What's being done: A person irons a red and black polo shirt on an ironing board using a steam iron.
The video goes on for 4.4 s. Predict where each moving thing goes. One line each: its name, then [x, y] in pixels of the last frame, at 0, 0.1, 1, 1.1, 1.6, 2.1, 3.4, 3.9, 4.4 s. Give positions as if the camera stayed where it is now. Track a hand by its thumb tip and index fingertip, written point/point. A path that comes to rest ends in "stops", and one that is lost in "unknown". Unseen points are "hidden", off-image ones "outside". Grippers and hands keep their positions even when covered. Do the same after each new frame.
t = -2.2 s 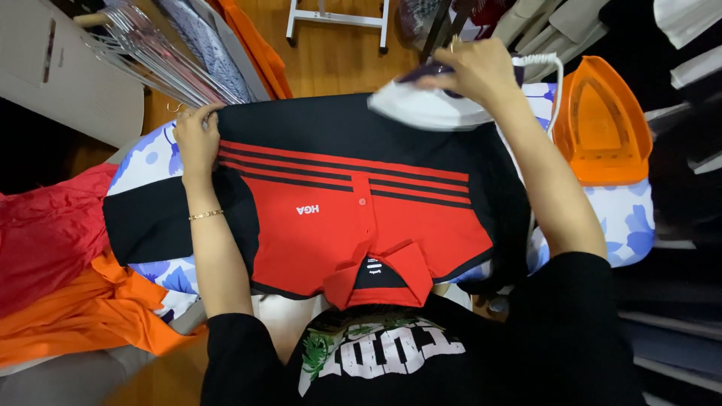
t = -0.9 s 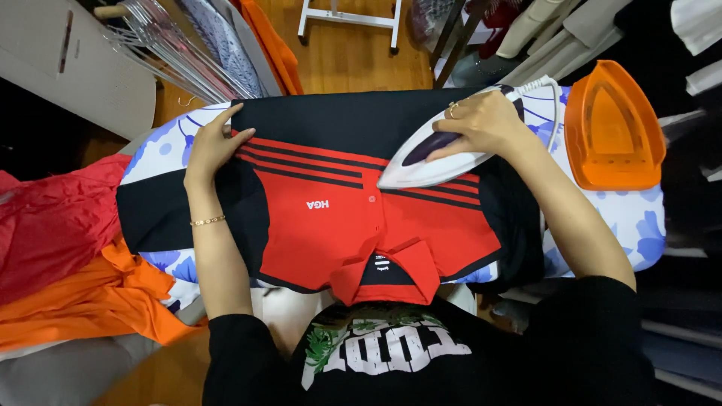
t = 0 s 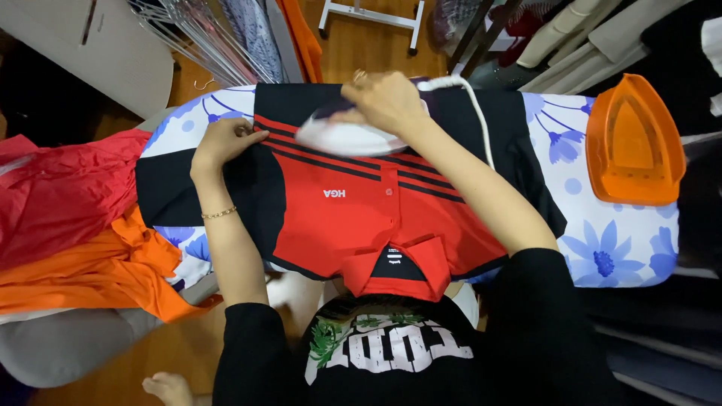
white and purple steam iron: [363, 127] [358, 138] [337, 168] [334, 175] [338, 210] [345, 160] [342, 136] [336, 117] [354, 115]
left hand: [267, 132]/[252, 142] [268, 133]/[251, 141] [271, 132]/[257, 133] [271, 132]/[256, 133] [271, 132]/[257, 132] [271, 128]/[258, 129] [239, 150]/[227, 140] stops
right hand: [330, 123]/[357, 97] [326, 143]/[345, 111] [299, 188]/[310, 163] [304, 205]/[313, 179] [325, 259]/[327, 222] [317, 197]/[332, 164] [319, 154]/[325, 115] [304, 118]/[330, 86] [324, 113]/[346, 82]

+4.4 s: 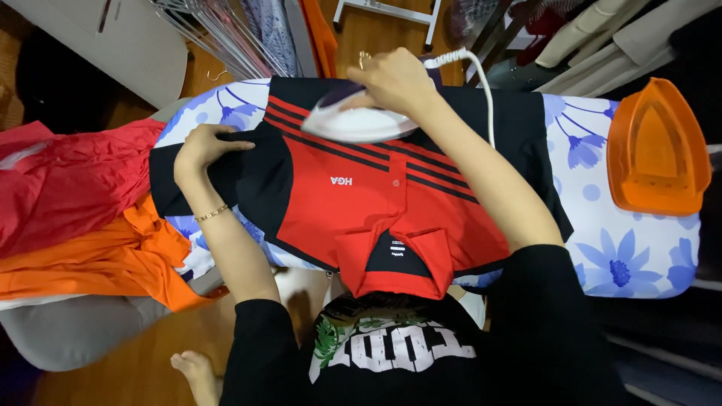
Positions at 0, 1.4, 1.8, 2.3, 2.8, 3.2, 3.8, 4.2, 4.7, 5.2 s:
white and purple steam iron: [369, 112] [465, 110] [499, 107] [514, 104] [494, 145] [477, 178] [495, 156] [491, 195] [506, 179] [484, 208]
left hand: [252, 144]/[240, 134] [267, 107]/[264, 120] [267, 107]/[265, 120] [268, 107]/[263, 120] [272, 106]/[263, 119] stops
right hand: [338, 109]/[362, 78] [442, 103]/[478, 77] [470, 90]/[514, 77] [484, 78]/[527, 70] [471, 149]/[486, 141] [452, 202]/[471, 187] [460, 161]/[485, 162] [475, 207]/[502, 211] [489, 186]/[514, 192] [473, 222]/[483, 219]

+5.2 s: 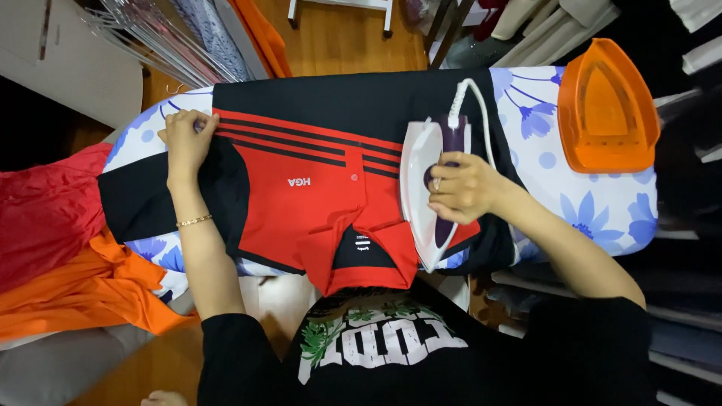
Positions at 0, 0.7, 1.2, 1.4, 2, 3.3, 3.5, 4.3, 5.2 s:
white and purple steam iron: [437, 189] [431, 148] [425, 154] [424, 152] [433, 118] [430, 105] [431, 80] [412, 105] [352, 92]
left hand: [220, 113]/[210, 128] [218, 112]/[210, 127] [218, 109]/[208, 124] [221, 108]/[209, 125] [220, 113]/[213, 122] [382, 286]/[403, 252] [388, 304]/[401, 249] [230, 104]/[224, 88] [213, 108]/[217, 91]
right hand: [427, 205]/[438, 200] [399, 160]/[426, 152] [395, 192]/[415, 160] [403, 188]/[420, 154] [400, 121]/[450, 96] [397, 100]/[446, 78] [391, 57]/[441, 48] [377, 97]/[424, 76] [308, 85]/[352, 60]

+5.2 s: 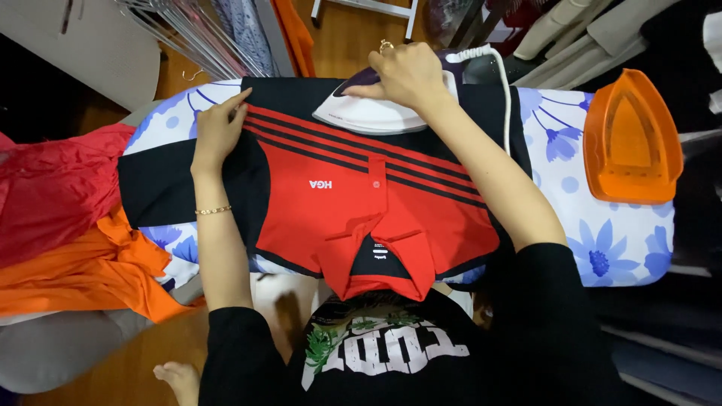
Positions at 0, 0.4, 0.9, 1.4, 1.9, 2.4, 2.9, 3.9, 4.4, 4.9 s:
white and purple steam iron: [387, 103] [353, 102] [330, 98] [327, 108] [335, 135] [315, 198] [335, 131] [456, 117] [474, 107] [476, 100]
left hand: [245, 105]/[251, 88] [243, 106]/[240, 81] [229, 103]/[234, 86] [247, 112]/[236, 85] [247, 112]/[241, 86] [251, 112]/[241, 87] [248, 113]/[239, 87] [262, 99]/[263, 80] [244, 102]/[252, 84] [272, 110]/[254, 83]
right hand: [344, 92]/[390, 71] [305, 91]/[350, 72] [276, 90]/[322, 72] [276, 117]/[314, 87] [296, 168]/[325, 128] [283, 244]/[299, 207] [289, 142]/[319, 120] [429, 88]/[466, 93] [446, 83]/[488, 87] [454, 51]/[485, 72]

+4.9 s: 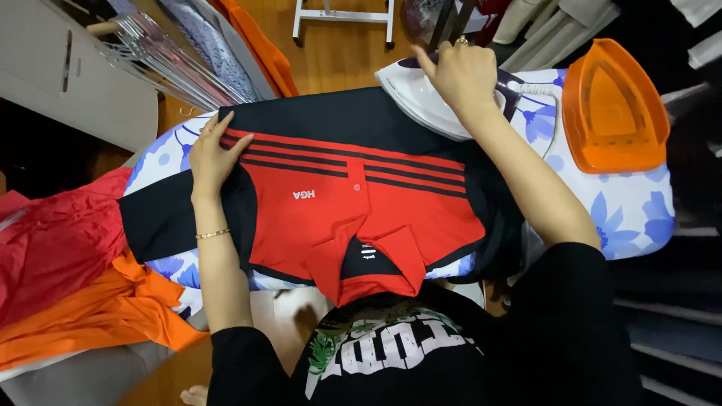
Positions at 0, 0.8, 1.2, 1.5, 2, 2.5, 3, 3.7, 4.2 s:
white and purple steam iron: [446, 95] [437, 135] [438, 140] [433, 172] [621, 95] [705, 116] [677, 100] [675, 98] [677, 91]
left hand: [251, 135]/[232, 112] [252, 136]/[232, 114] [252, 135]/[232, 114] [252, 135]/[233, 114] [250, 134]/[232, 112] [249, 133]/[230, 112] [247, 132]/[229, 112] [246, 132]/[228, 111] [244, 135]/[206, 108]
right hand: [414, 51]/[450, 66] [407, 131]/[441, 117] [410, 140]/[440, 132] [411, 192]/[431, 173] [689, 93]/[675, 110] outside [685, 116]/outside [681, 118]/outside [673, 110]/outside

